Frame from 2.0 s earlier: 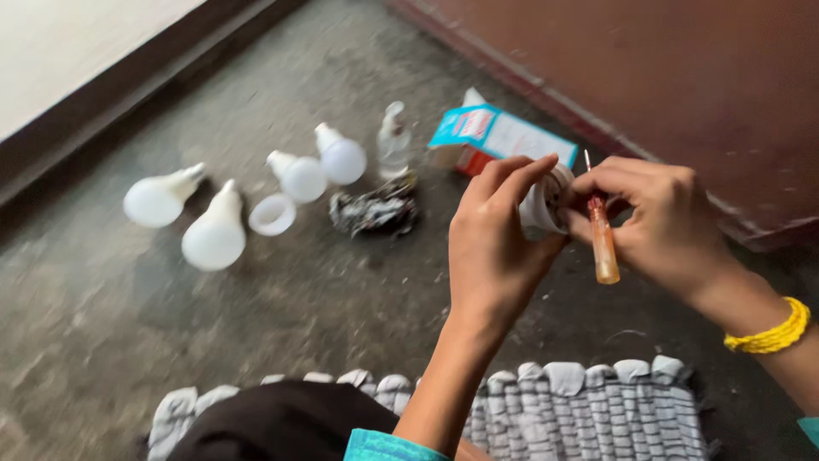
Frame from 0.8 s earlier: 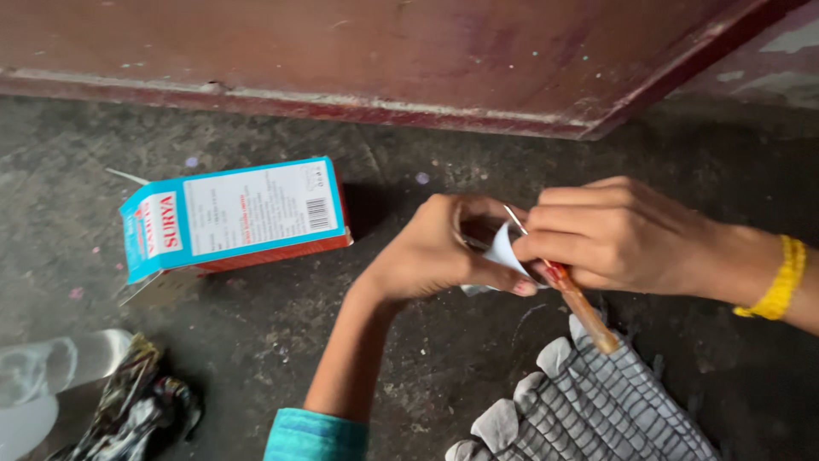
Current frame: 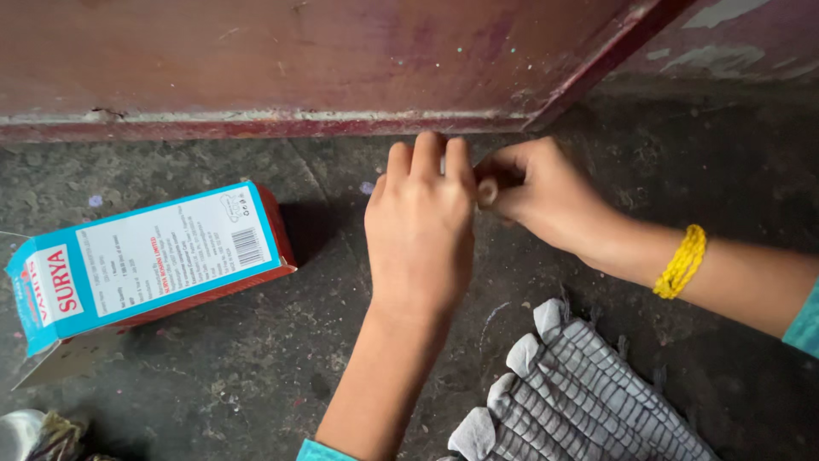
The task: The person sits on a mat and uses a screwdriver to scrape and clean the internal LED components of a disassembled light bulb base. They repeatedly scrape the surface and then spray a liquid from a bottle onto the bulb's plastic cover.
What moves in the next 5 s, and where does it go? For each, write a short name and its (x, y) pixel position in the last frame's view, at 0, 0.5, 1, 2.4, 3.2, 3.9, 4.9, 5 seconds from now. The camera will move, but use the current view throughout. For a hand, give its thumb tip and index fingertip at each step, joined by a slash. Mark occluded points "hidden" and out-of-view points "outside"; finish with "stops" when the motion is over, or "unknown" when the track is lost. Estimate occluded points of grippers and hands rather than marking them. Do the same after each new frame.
white bulb base with exposed LED board: hidden hidden (452, 230) (297, 340) (255, 417) (221, 442) (618, 411) (615, 360)
orange-handled screwdriver: (488, 191) (519, 185) (516, 258) (369, 363) (315, 417) (303, 423) (811, 360) (814, 348)
left hand: (474, 186)/(453, 155) (462, 201)/(467, 157) (480, 270)/(458, 209) (345, 366)/(269, 300) (300, 443)/(216, 387) (274, 458)/(175, 415) (709, 438)/(590, 315) (682, 411)/(576, 282)
right hand: (475, 197)/(479, 205) (476, 192)/(478, 192) (493, 241)/(489, 229) (344, 344)/(324, 337) (282, 409)/(261, 403) (278, 428)/(267, 411) (692, 384)/(661, 341) (697, 369)/(661, 331)

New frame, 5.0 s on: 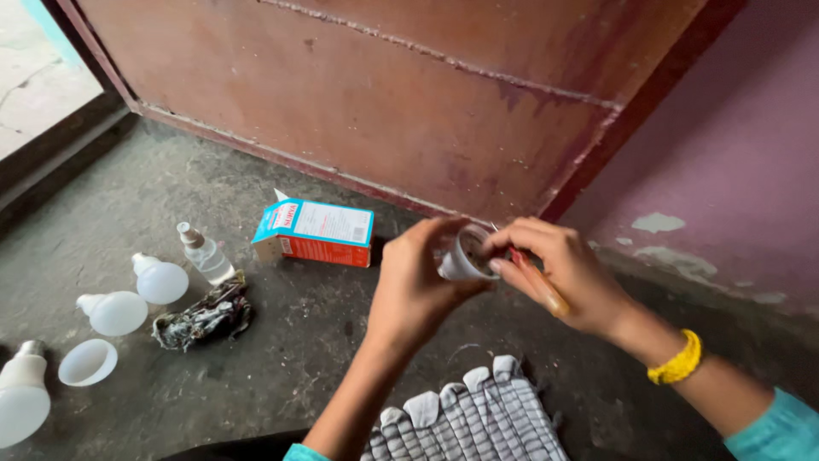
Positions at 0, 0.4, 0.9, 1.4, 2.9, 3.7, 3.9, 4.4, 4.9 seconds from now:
white bulb base with exposed LED board: (468, 254) (453, 250) (442, 274) (444, 288) (448, 293) stops
orange-handled screwdriver: (531, 274) (532, 242) (520, 271) (503, 290) (510, 275) (455, 301) (455, 299) (471, 287) (463, 288)
left hand: (486, 287)/(464, 221) (460, 278)/(446, 230) (451, 297)/(431, 265) (452, 312)/(435, 277) (451, 318)/(440, 282) (454, 318)/(444, 278) stops
right hand: (492, 265)/(483, 245) (497, 235)/(475, 231) (484, 273)/(480, 268) (476, 296)/(478, 290) (475, 281)/(472, 276) (457, 306)/(461, 299) (458, 307)/(462, 296) stops

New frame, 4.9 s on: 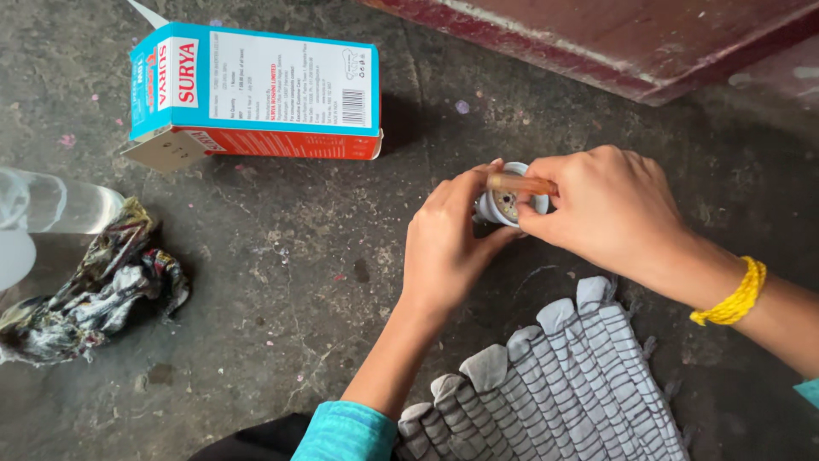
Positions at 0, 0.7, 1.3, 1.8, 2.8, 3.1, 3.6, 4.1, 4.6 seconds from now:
orange-handled screwdriver: (527, 184) (555, 195) (529, 199) (529, 202) (514, 213) (539, 185) (520, 193) (534, 215) (549, 188)
left hand: (519, 232)/(497, 166) (522, 230)/(502, 161) (520, 228)/(501, 157) (517, 228)/(502, 162) (519, 221)/(498, 158) (516, 226)/(494, 155) (515, 223)/(499, 151) (530, 211)/(510, 156) (525, 224)/(506, 154)
right hand: (526, 210)/(533, 193) (547, 211)/(540, 192) (534, 212)/(536, 191) (534, 216)/(537, 193) (524, 217)/(526, 196) (532, 196)/(524, 179) (526, 208)/(527, 188) (541, 218)/(543, 190) (534, 198)/(538, 186)

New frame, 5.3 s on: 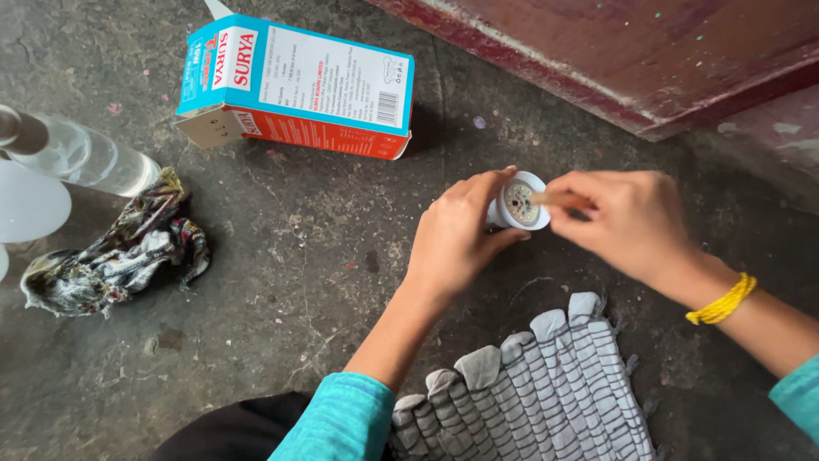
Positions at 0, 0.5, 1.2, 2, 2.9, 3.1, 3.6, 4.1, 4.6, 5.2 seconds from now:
white bulb base with exposed LED board: (520, 201) (517, 203) (530, 204) (583, 211) (569, 206) (576, 214) (578, 213) (576, 211) (562, 309) hidden
orange-handled screwdriver: (563, 201) (555, 203) (563, 204) (610, 219) (606, 201) (613, 200) (618, 200) (612, 183) (574, 196) outside
left hand: (524, 239)/(509, 170) (526, 238)/(512, 170) (532, 243)/(532, 170) (577, 249)/(584, 212) (573, 241)/(569, 217) (584, 245)/(573, 222) (586, 237)/(576, 212) (581, 239)/(564, 193) (571, 364)/(545, 312) unknown
right hand: (552, 210)/(547, 193) (543, 213)/(539, 196) (549, 210)/(554, 196) (595, 221)/(598, 209) (585, 211)/(586, 200) (594, 210)/(595, 203) (599, 209)/(600, 203) (592, 187)/(595, 198) (551, 218)/(548, 227) outside

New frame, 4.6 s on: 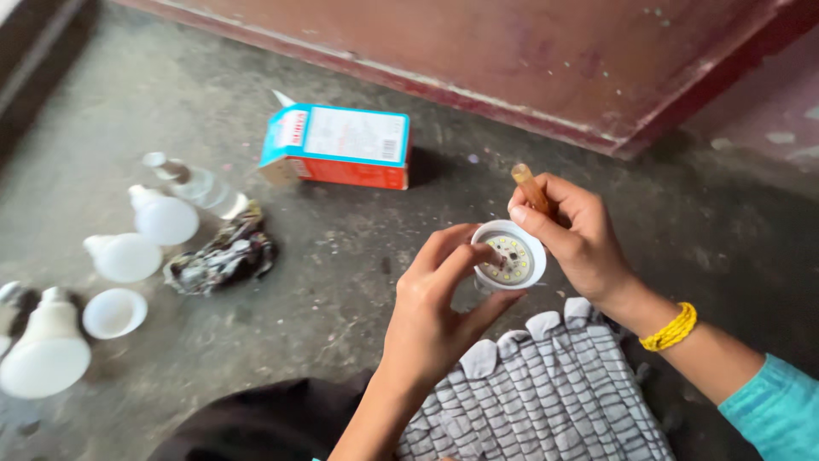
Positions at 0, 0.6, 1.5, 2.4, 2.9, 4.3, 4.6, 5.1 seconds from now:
white bulb base with exposed LED board: (507, 256) (263, 437) outside (128, 386) (146, 372) (184, 367) (189, 376) (192, 375)
orange-handled screwdriver: (532, 193) (352, 248) outside (201, 297) (194, 313) (238, 311) (229, 310) (232, 307)
left hand: (519, 295)/(493, 256) outside/(235, 429) outside (156, 391)/(90, 378) (169, 375)/(125, 353) (186, 372)/(171, 345) (186, 372)/(181, 353) (186, 368)/(183, 353)
right hand: (517, 209)/(519, 217) (337, 275)/(343, 278) outside/(15, 452) (198, 311)/(206, 311) (187, 320)/(195, 323) (227, 319)/(238, 319) (219, 320)/(232, 319) (222, 315)/(233, 312)

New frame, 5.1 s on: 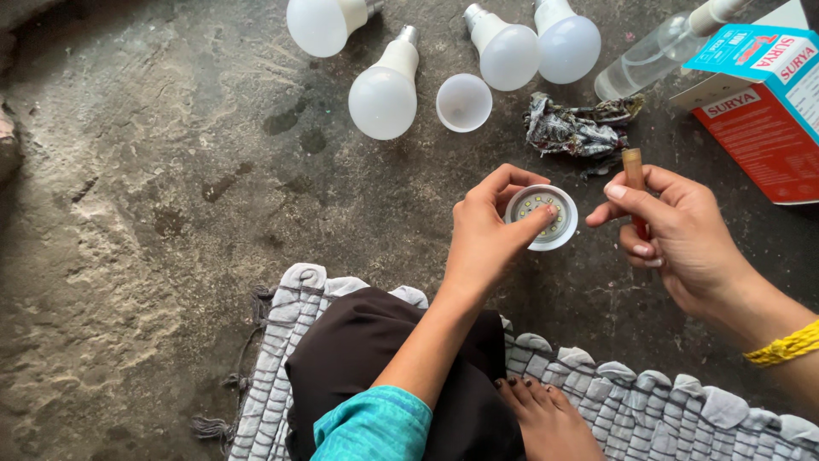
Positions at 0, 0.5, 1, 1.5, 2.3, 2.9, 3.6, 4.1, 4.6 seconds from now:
white bulb base with exposed LED board: (541, 216) (548, 208) (550, 211) (544, 214) (538, 202) (533, 200) (540, 195) (541, 179) (539, 176)
orange-handled screwdriver: (636, 191) (637, 193) (638, 193) (640, 194) (638, 187) (641, 182) (609, 168) (618, 192) (647, 183)
left hand: (553, 208)/(543, 187) (548, 222)/(550, 168) (543, 216)/(550, 169) (550, 208)/(549, 180) (542, 193)/(540, 170) (539, 189)/(537, 167) (543, 186)/(542, 159) (544, 169)/(541, 142) (540, 168)/(540, 145)
right hand: (617, 188)/(614, 192) (618, 188)/(615, 192) (618, 189)/(617, 193) (621, 188)/(618, 195) (619, 182)/(617, 190) (622, 178)/(619, 185) (591, 178)/(588, 184) (604, 205)/(613, 187) (651, 195)/(656, 177)

